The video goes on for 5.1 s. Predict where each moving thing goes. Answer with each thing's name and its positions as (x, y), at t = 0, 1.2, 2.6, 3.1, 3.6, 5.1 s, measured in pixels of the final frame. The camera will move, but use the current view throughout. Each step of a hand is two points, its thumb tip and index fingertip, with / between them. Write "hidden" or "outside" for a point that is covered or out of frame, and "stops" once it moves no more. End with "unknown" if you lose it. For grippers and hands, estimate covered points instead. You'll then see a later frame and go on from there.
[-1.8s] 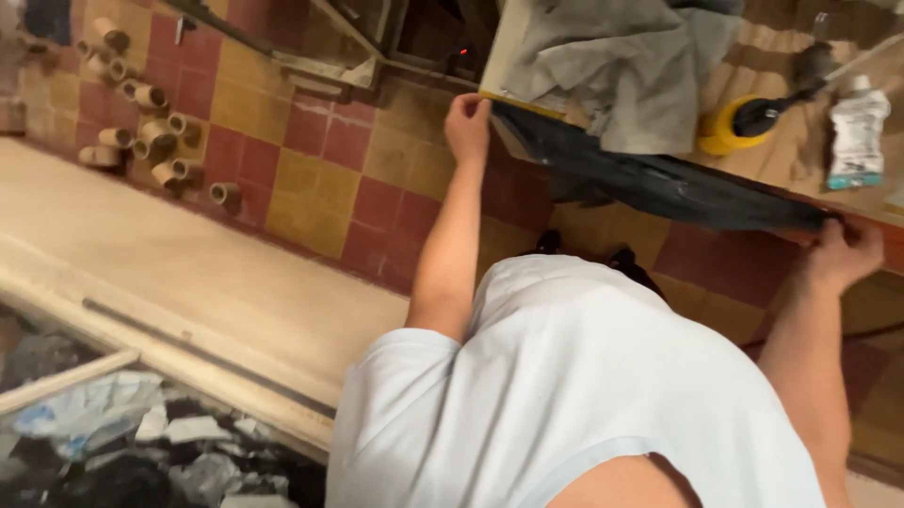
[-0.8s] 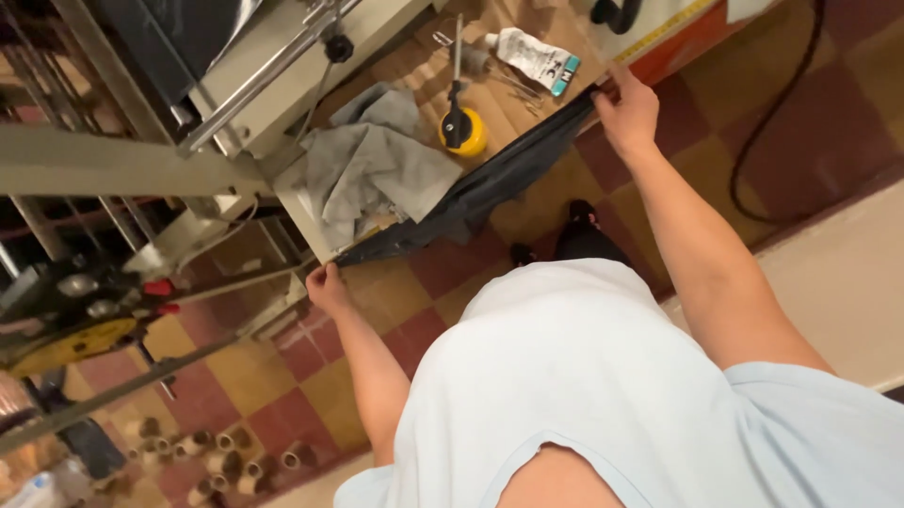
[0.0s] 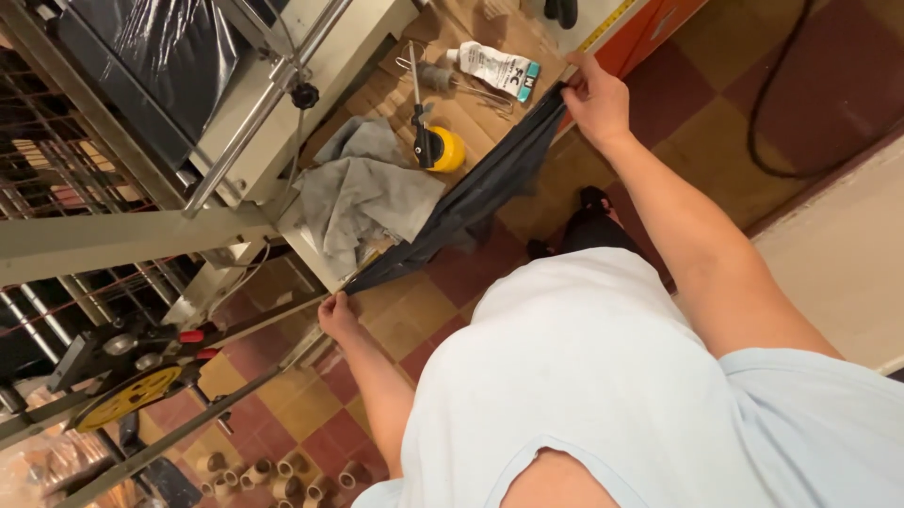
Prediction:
dark gray plastic bag: (466, 205) (466, 204) outside outside outside outside
left hand: (337, 291)/(336, 296) (341, 292)/(338, 297) outside outside outside unknown
right hand: (570, 88)/(567, 58) (567, 88)/(568, 48) outside outside unknown

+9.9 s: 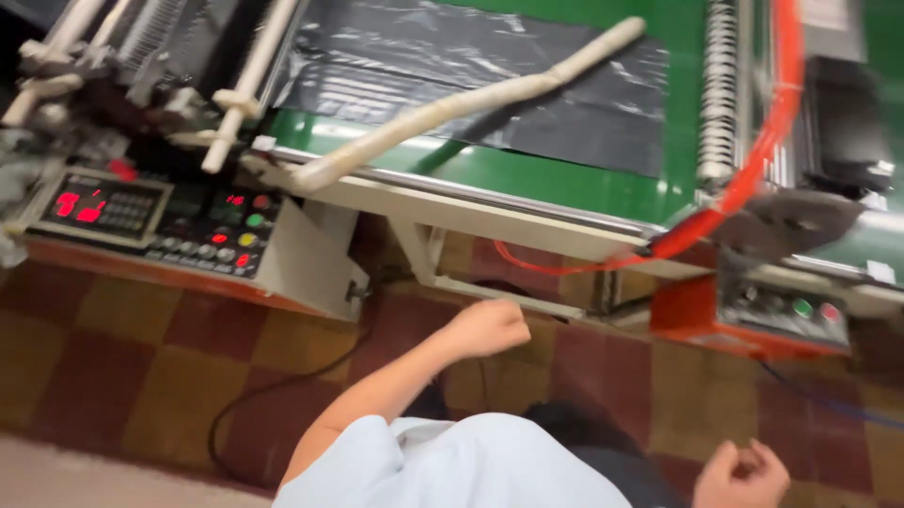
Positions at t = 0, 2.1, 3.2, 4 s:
long white wrapped stick: (473, 102) outside outside (320, 7)
left hand: (523, 332)/(500, 338) (383, 84)/(390, 90) (260, 205)/(229, 186) (316, 176)/(308, 151)
right hand: (736, 452)/(757, 445) (686, 321)/(702, 307) (413, 202)/(433, 161) (614, 217)/(717, 242)

